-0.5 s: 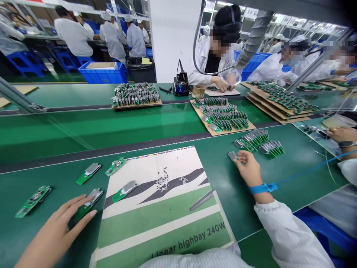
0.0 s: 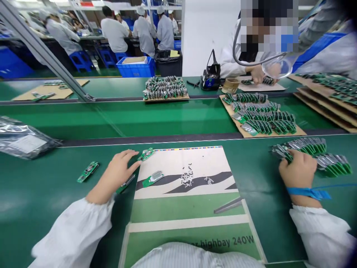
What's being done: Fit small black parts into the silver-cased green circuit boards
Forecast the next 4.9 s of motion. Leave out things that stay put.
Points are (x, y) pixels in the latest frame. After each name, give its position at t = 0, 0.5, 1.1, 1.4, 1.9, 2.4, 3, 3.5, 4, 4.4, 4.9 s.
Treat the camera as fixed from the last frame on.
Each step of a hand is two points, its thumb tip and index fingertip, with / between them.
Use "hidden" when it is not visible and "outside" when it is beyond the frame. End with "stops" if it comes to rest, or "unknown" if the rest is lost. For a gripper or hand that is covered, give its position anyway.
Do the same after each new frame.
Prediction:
silver-cased green circuit board: (146, 154) (146, 150) (178, 189) (185, 195) (183, 193) (185, 192) (189, 204) (188, 202) stops
left hand: (140, 161)/(138, 154) (145, 154)/(146, 147) (180, 189)/(183, 183) (189, 196)/(189, 192) (191, 198)/(190, 191) (192, 199)/(189, 192) (189, 201)/(195, 191) (195, 203)/(189, 196) (197, 215)/(185, 200) stops
right hand: (283, 158)/(284, 152) (206, 158)/(205, 158) (209, 175)/(210, 176) (208, 179)/(208, 180) (209, 175)/(207, 178) (209, 184)/(209, 182) (211, 191)/(210, 184) (202, 195)/(204, 192) (198, 195)/(199, 201) (198, 197)/(197, 203) (196, 199)/(195, 203)

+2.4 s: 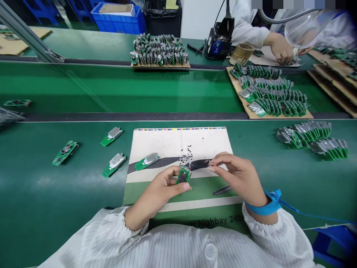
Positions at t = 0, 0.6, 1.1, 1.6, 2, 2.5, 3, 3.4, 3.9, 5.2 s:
silver-cased green circuit board: (184, 177) (191, 194) (189, 189) (188, 188) (188, 188) (188, 187) (188, 187) (188, 187) (187, 187) (252, 138)
left hand: (192, 184)/(188, 176) (190, 189)/(196, 176) (196, 189)/(188, 181) (198, 202)/(183, 185) (200, 203)/(184, 186) (200, 204)/(183, 187) (199, 204)/(185, 187) (199, 205)/(185, 189) (198, 205)/(187, 188) (156, 169)/(152, 158)
right hand: (211, 168)/(211, 166) (215, 177)/(216, 170) (203, 180)/(207, 178) (200, 181)/(202, 188) (199, 184)/(199, 191) (197, 185)/(198, 192) (197, 186)/(197, 193) (197, 186)/(199, 196) (198, 185)/(206, 178) (251, 142)/(249, 135)

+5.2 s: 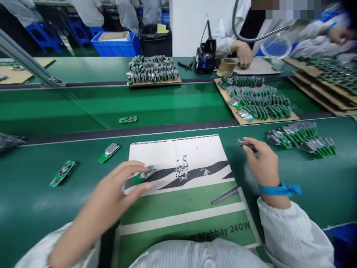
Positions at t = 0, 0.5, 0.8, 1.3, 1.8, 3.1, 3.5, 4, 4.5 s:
silver-cased green circuit board: (244, 144) (273, 139) stops
silver-cased green circuit board: (128, 119) (128, 119) (129, 134) (130, 161) (165, 195) (173, 200) (177, 206) (192, 205) (202, 214)
right hand: (245, 148)/(242, 141) (267, 142)/(272, 137) (219, 156)/(218, 155) (202, 170)/(201, 174) (204, 167)/(203, 172) (207, 173)/(204, 178) (209, 172)/(204, 175) (212, 190)/(210, 190) (213, 204)/(216, 203)

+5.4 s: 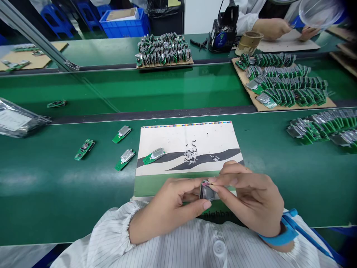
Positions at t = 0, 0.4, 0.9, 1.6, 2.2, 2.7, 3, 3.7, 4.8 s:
silver-cased green circuit board: (154, 156) (154, 156) (154, 156) (154, 156) (154, 156) (159, 152) (160, 153) (185, 171) (133, 92)
silver-cased green circuit board: (208, 192) (206, 192) (206, 190) (203, 185) (203, 187) (275, 134) (292, 132) stops
silver-cased green circuit board: (56, 103) (56, 103) (56, 103) (56, 103) (56, 103) (56, 103) (56, 103) (56, 103) (139, 93)
left hand: (213, 203)/(219, 198) (208, 200)/(217, 196) (206, 200)/(215, 196) (203, 198)/(214, 185) (201, 194)/(217, 177) (157, 154)/(156, 145) (158, 156)/(159, 148) (187, 177)/(187, 168) (147, 100)/(139, 104)
right hand: (218, 185)/(227, 187) (216, 190)/(225, 185) (213, 188)/(222, 177) (209, 186)/(218, 179) (207, 191)/(206, 175) (271, 137)/(267, 132) (286, 133)/(289, 131) (212, 154)/(212, 159) (217, 154)/(210, 157)

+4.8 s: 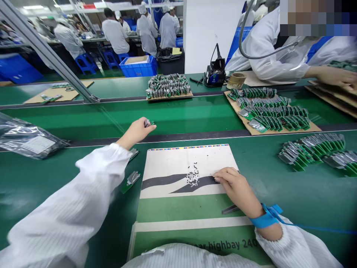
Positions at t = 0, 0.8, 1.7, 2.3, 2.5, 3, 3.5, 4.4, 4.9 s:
silver-cased green circuit board: (146, 123) (163, 145) (177, 204) (206, 225) (210, 228) (208, 225) (208, 222) (208, 218) (249, 172)
silver-cased green circuit board: (151, 124) (162, 137) (169, 200) (184, 214) (187, 219) (187, 223) (187, 225) (197, 236) (182, 200)
left hand: (156, 127)/(150, 131) (167, 136)/(165, 139) (182, 199)/(167, 194) (207, 227)/(183, 217) (214, 234)/(187, 223) (214, 239)/(189, 227) (213, 234)/(190, 228) (211, 234)/(199, 240) (195, 206)/(180, 206)
right hand: (219, 176)/(213, 179) (229, 185)/(220, 185) (231, 194)/(230, 194) (224, 212)/(226, 212) (221, 217)/(228, 225) (221, 223)/(220, 232) (219, 219)/(232, 211) (215, 216)/(224, 205) (249, 172)/(246, 169)

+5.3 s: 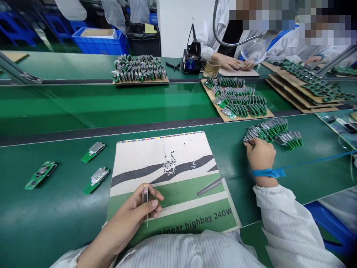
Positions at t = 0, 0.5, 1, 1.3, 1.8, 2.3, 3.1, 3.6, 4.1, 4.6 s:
silver-cased green circuit board: (146, 201) (155, 201) (156, 204) (158, 203) (168, 204) (174, 206) (176, 207) (176, 205) stops
left hand: (162, 198)/(154, 198) (164, 197)/(162, 195) (164, 199)/(163, 198) (165, 199)/(168, 189) (170, 197)/(176, 185) (176, 202)/(184, 193) (178, 207)/(185, 196) stops
right hand: (247, 144)/(249, 142) (201, 162)/(201, 163) (196, 161)/(195, 167) (198, 160)/(192, 162) (196, 175)/(192, 174) (187, 189)/(184, 190) (186, 195)/(185, 202) (186, 196)/(185, 202) (186, 196)/(187, 203) (186, 195)/(188, 196)

